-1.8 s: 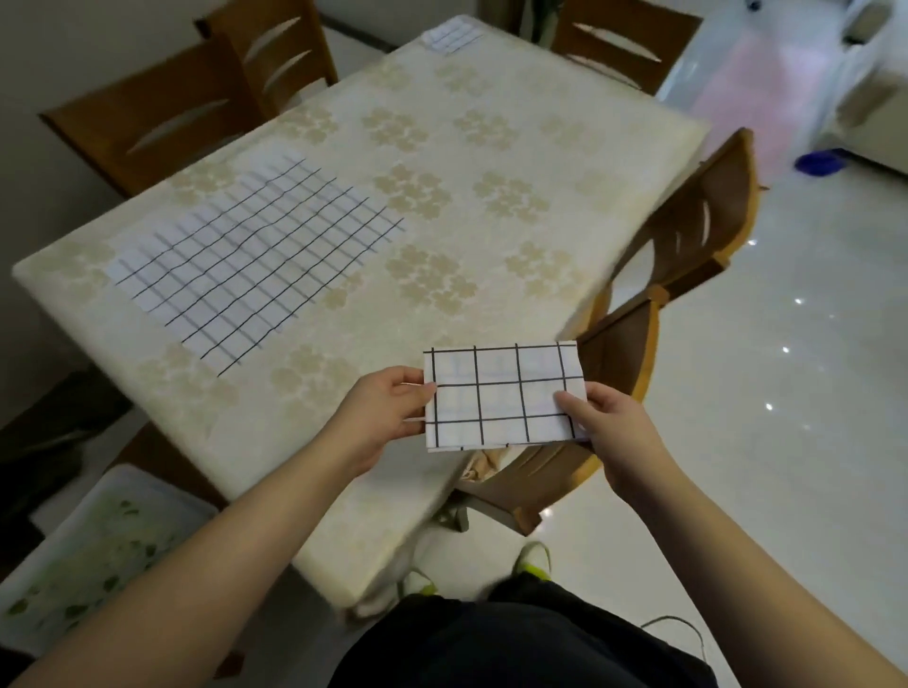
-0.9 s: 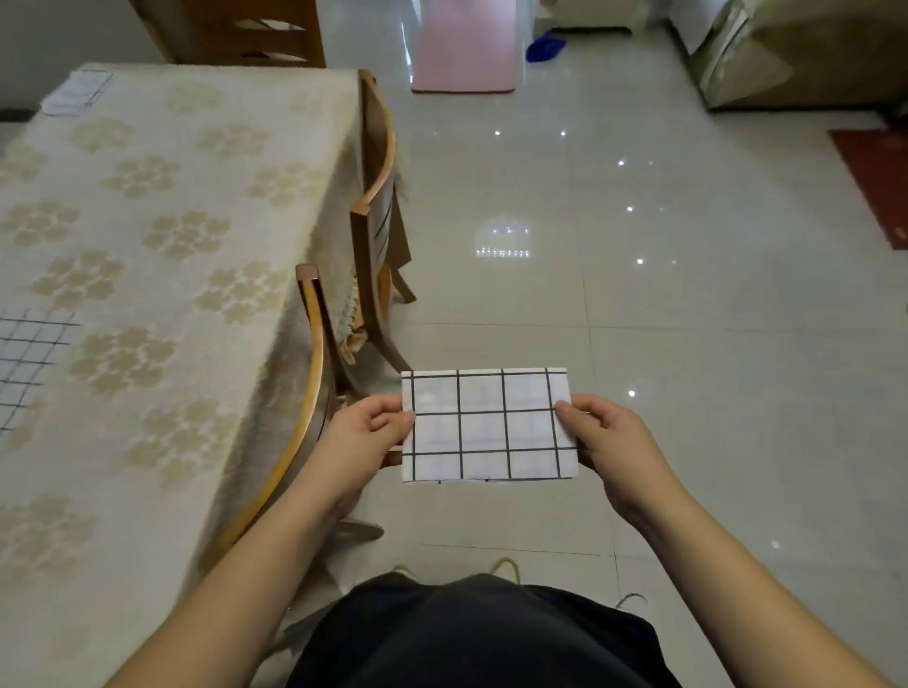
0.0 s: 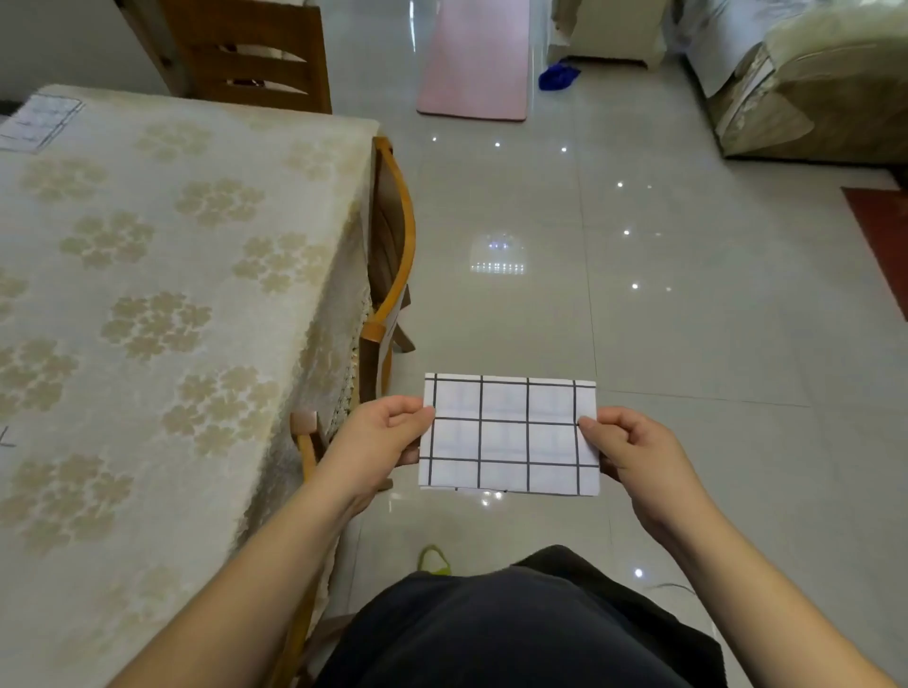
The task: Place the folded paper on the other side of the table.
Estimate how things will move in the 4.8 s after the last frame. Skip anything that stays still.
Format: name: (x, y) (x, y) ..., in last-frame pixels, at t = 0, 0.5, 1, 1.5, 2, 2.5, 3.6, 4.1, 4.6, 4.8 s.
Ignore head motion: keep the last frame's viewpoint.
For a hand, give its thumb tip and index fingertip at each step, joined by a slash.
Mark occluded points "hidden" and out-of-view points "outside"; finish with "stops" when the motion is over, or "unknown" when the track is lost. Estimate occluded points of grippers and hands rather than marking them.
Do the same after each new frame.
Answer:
folded white grid paper: (508, 434) (583, 279) (540, 167) (493, 81) (503, 14) outside outside outside outside outside
left hand: (433, 405)/(436, 407) (526, 258)/(523, 266) (484, 160)/(496, 166) (447, 65)/(452, 76) (465, 12)/(458, 18) outside outside outside outside outside
right hand: (582, 421)/(574, 426) (639, 268)/(643, 279) (582, 148)/(582, 156) (532, 71)/(534, 70) outside outside outside outside outside outside

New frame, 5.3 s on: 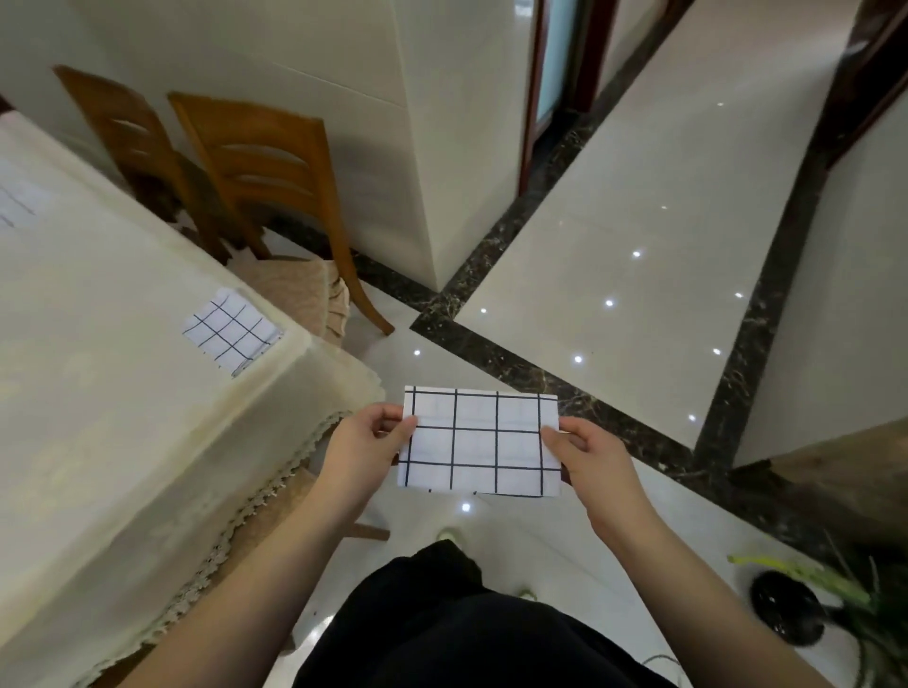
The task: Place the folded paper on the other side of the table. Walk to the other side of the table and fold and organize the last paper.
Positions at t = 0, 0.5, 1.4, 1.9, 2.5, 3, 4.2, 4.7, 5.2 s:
folded white grid paper: (480, 441) (423, 311) (336, 200) (263, 270) (228, 319) (229, 327) (238, 338) stops
left hand: (415, 416)/(416, 418) (368, 306)/(368, 306) (289, 221)/(301, 224) (250, 313)/(261, 316) (235, 355)/(245, 351) (233, 357)/(236, 363) (266, 327)/(222, 384) (246, 335)/(209, 380) (262, 371)/(260, 417)
right hand: (546, 430)/(536, 424) (469, 286)/(463, 285) (353, 167)/(348, 173) (246, 234)/(247, 240) (196, 301)/(201, 304) (198, 316)/(203, 316) (220, 332)/(186, 349) (209, 330)/(176, 351) (241, 359)/(223, 387)

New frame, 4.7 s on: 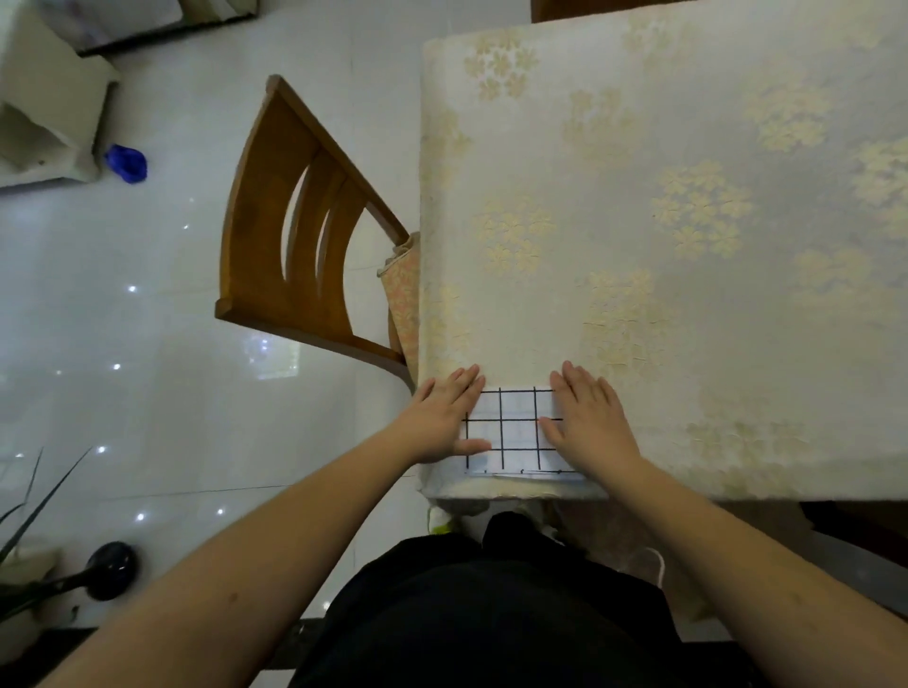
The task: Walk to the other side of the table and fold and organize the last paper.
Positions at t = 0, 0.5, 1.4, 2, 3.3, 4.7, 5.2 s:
left hand: (490, 440)/(481, 371) (328, 415)/(322, 380) (61, 399)/(70, 368) (31, 224)/(40, 206) outside outside outside
right hand: (541, 412)/(557, 367) (376, 409)/(389, 374) (77, 383)/(101, 346) (71, 228)/(85, 203) outside outside outside

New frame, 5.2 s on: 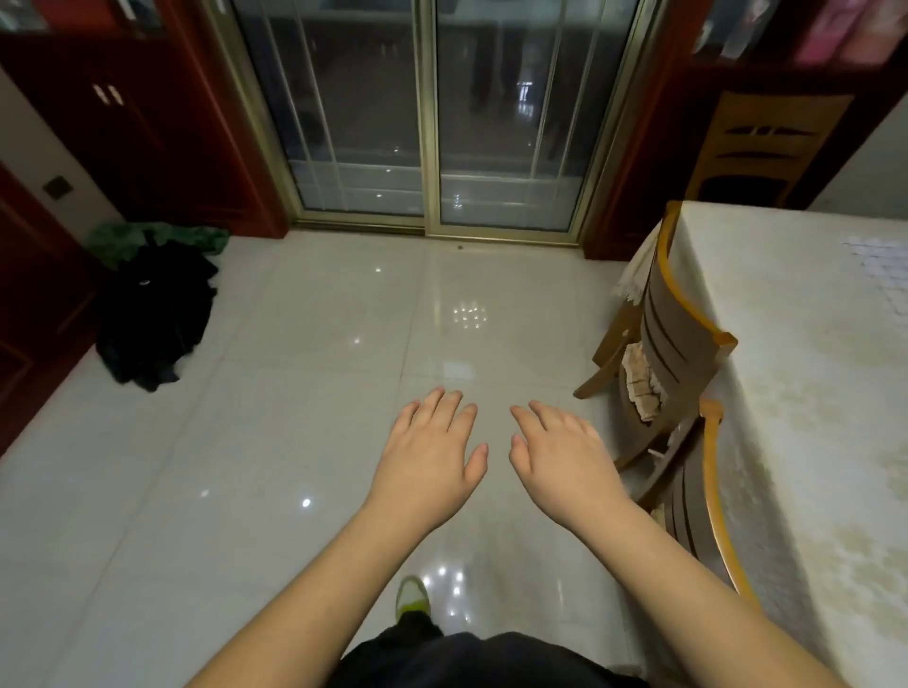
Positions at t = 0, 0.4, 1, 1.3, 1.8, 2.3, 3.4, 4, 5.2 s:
left hand: (482, 443)/(463, 419) (481, 314)/(483, 306) (572, 199)/(568, 207) (593, 182)/(594, 182) (597, 127)/(602, 140) (664, 131)/(662, 145) (828, 144)/(848, 154) (850, 233)/(857, 246) (820, 243)/(835, 264)
right hand: (515, 432)/(514, 403) (521, 326)/(528, 313) (592, 231)/(597, 240) (607, 204)/(613, 217) (602, 156)/(610, 171) (669, 147)/(675, 166) (813, 155)/(839, 166) (874, 255)/(889, 276) (827, 291)/(822, 282)

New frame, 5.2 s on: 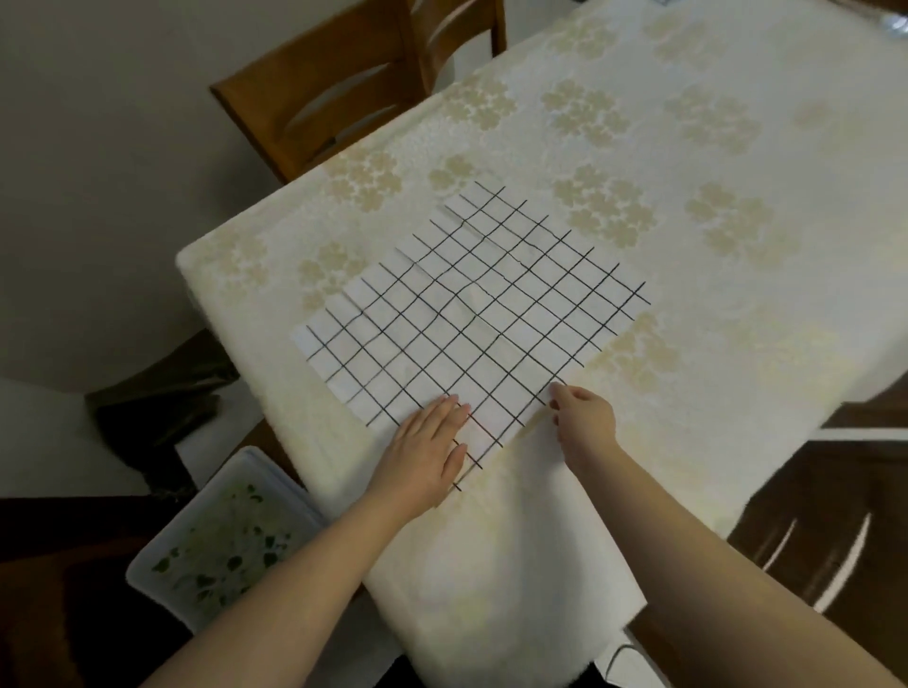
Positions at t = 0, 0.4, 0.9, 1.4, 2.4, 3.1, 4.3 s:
white grid paper sheet: (475, 321) (543, 444) (582, 473) (591, 463) (567, 476) (484, 616) (514, 494)
left hand: (461, 441)/(463, 403) (490, 524)/(503, 473) (505, 421)/(509, 396) (493, 350)/(477, 343) (436, 357)/(449, 345) (328, 431)/(332, 430) (419, 382)/(404, 373)
right hand: (555, 390)/(548, 403) (660, 517)/(648, 526) (707, 545)/(699, 550) (697, 542)/(684, 554) (729, 561)/(756, 532) outside (519, 444)/(537, 396)

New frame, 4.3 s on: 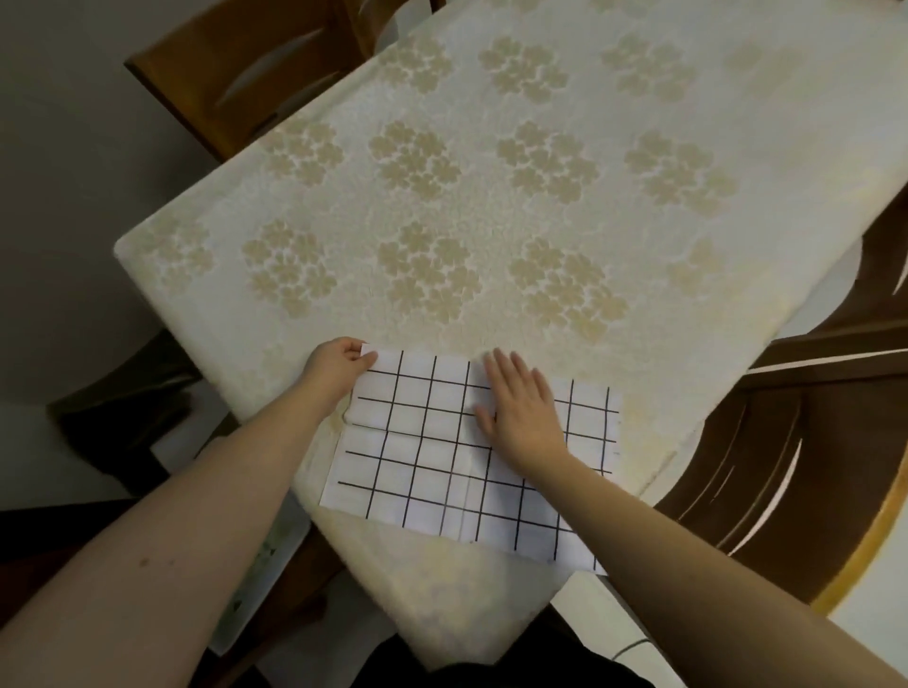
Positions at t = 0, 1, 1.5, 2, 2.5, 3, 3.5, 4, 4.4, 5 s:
white grid paper sheet: (475, 451) (471, 451) (470, 454) (474, 459) (537, 466) stops
left hand: (375, 352)/(362, 345) (369, 339)/(372, 345) (364, 395)/(364, 407) (377, 402)/(379, 401) (564, 448)/(560, 419) (484, 415)/(480, 408) (481, 439)/(470, 419) (483, 442)/(472, 419) (483, 443)/(473, 418) (485, 449)/(465, 434)
right hand: (476, 403)/(491, 355) (564, 413)/(598, 379) (444, 506)/(470, 450) (478, 472)/(484, 439) (602, 427)/(564, 425) (591, 445)/(599, 432) (605, 445)/(615, 445) (604, 443)/(626, 430) (495, 468)/(505, 423) (570, 472)/(586, 420)

